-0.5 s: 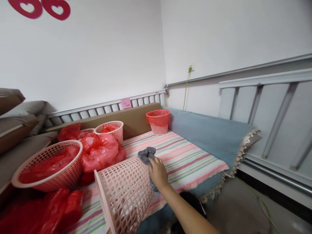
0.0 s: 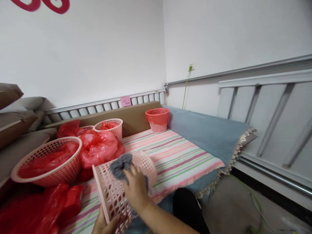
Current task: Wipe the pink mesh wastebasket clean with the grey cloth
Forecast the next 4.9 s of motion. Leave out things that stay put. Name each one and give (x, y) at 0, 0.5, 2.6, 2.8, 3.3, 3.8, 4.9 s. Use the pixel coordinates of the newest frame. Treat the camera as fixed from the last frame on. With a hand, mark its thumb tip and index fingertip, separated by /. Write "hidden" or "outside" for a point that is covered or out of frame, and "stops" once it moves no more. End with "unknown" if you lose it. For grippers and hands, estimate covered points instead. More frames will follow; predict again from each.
pink mesh wastebasket: hidden (123, 192) (129, 181) (124, 193) (125, 198) (129, 184) (119, 200)
grey cloth: (122, 167) (126, 167) (107, 180) (146, 156) (150, 160) (108, 182) (124, 167)
right hand: (125, 182)/(122, 172) (134, 178)/(128, 170) (113, 193)/(109, 184) (147, 164)/(145, 157) (153, 167)/(150, 159) (115, 195)/(111, 184) (129, 176)/(126, 168)

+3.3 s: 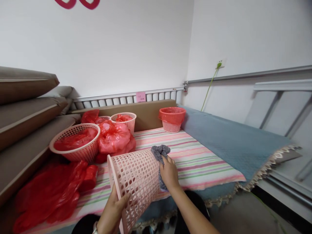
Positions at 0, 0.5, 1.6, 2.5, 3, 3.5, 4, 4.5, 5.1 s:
pink mesh wastebasket: (136, 182) (141, 171) (131, 182) (135, 178) (133, 181) (132, 178) (133, 179) (139, 171) (134, 179)
grey cloth: (160, 155) (122, 166) (137, 156) (158, 152) (137, 155) (144, 155) (157, 155) (117, 165) (160, 154)
left hand: (130, 188)/(123, 172) (132, 196)/(126, 176) (135, 202)/(133, 181) (133, 207)/(133, 185) (126, 189)/(121, 173) (131, 196)/(123, 178) (126, 183)/(120, 167) (130, 196)/(121, 176) (132, 191)/(123, 173)
right hand: (163, 162)/(161, 154) (128, 178)/(124, 168) (140, 165)/(138, 157) (159, 157)/(159, 152) (139, 165)/(137, 157) (149, 165)/(146, 156) (160, 162)/(158, 154) (119, 181)/(115, 171) (162, 162)/(160, 154)

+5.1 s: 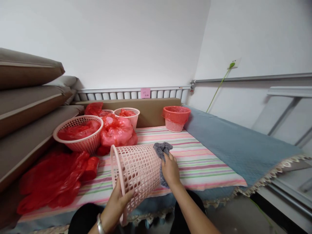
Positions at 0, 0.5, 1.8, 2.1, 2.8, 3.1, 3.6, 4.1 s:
pink mesh wastebasket: (136, 174) (141, 166) (131, 172) (131, 172) (131, 172) (132, 172) (142, 164) (139, 164)
grey cloth: (162, 152) (121, 160) (158, 151) (158, 151) (158, 152) (157, 150) (120, 153) (160, 144)
right hand: (165, 160)/(163, 152) (125, 174)/(121, 163) (159, 158)/(158, 151) (160, 158)/(158, 151) (160, 159)/(158, 151) (158, 158)/(157, 151) (123, 163)/(120, 157) (161, 149)/(160, 145)

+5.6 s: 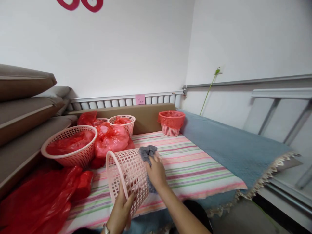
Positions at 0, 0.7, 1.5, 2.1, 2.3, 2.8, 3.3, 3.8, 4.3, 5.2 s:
pink mesh wastebasket: (131, 178) (133, 177) (139, 169) (133, 179) (132, 178) (138, 171) (132, 178) (129, 181) (129, 179) (128, 182)
grey cloth: (148, 155) (158, 152) (123, 164) (156, 153) (157, 153) (119, 160) (155, 151) (142, 154) (126, 159) (149, 155)
left hand: (134, 187)/(127, 172) (132, 198)/(127, 180) (131, 187)/(122, 171) (131, 188)/(124, 173) (129, 181)/(120, 168) (129, 186)/(121, 170) (131, 195)/(124, 177) (128, 185)/(121, 170) (130, 190)/(121, 173) (125, 180)/(118, 167)
right hand: (147, 162)/(147, 156) (160, 159)/(159, 152) (128, 177)/(123, 166) (158, 159)/(158, 153) (157, 159)/(157, 154) (123, 171)/(118, 163) (158, 157)/(157, 151) (145, 162)/(142, 155) (134, 169)/(129, 159) (149, 161)/(148, 154)

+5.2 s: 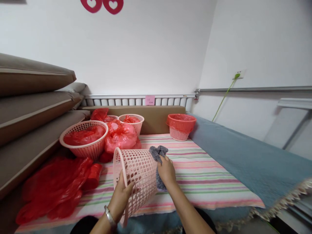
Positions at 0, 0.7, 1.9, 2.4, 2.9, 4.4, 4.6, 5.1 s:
pink mesh wastebasket: (138, 178) (139, 179) (139, 177) (140, 178) hidden (138, 178) (145, 170) (137, 176)
grey cloth: (158, 155) (163, 154) (164, 153) (166, 155) (127, 164) (153, 157) (127, 161) (148, 153)
left hand: (136, 176)/(128, 163) (138, 191)/(129, 175) (139, 204)/(139, 186) (137, 183)/(129, 169) unknown
right hand: (159, 161)/(157, 154) (164, 162)/(162, 155) (164, 160)/(163, 155) (167, 163)/(166, 157) (127, 182)/(126, 167) (153, 167)/(152, 158) (131, 176)/(127, 163) (151, 164)/(148, 154)

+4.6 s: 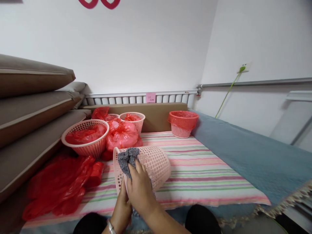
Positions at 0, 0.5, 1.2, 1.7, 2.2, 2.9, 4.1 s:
pink mesh wastebasket: (146, 169) (139, 175) (138, 175) (139, 175) stops
grey cloth: (128, 160) (149, 152) (151, 153) (141, 153) (164, 151) (148, 153) (166, 152)
left hand: (137, 188)/(127, 170) (137, 187)/(129, 173) (137, 192)/(130, 177) (136, 194)/(129, 178) (139, 184)/(129, 168) (137, 182)/(129, 168) (138, 179)/(131, 165)
right hand: (132, 175)/(128, 162) (153, 162)/(150, 153) (151, 162)/(150, 154) (147, 164)/(144, 154) (166, 159)/(164, 153) (148, 163)/(146, 155) (168, 161)/(167, 154)

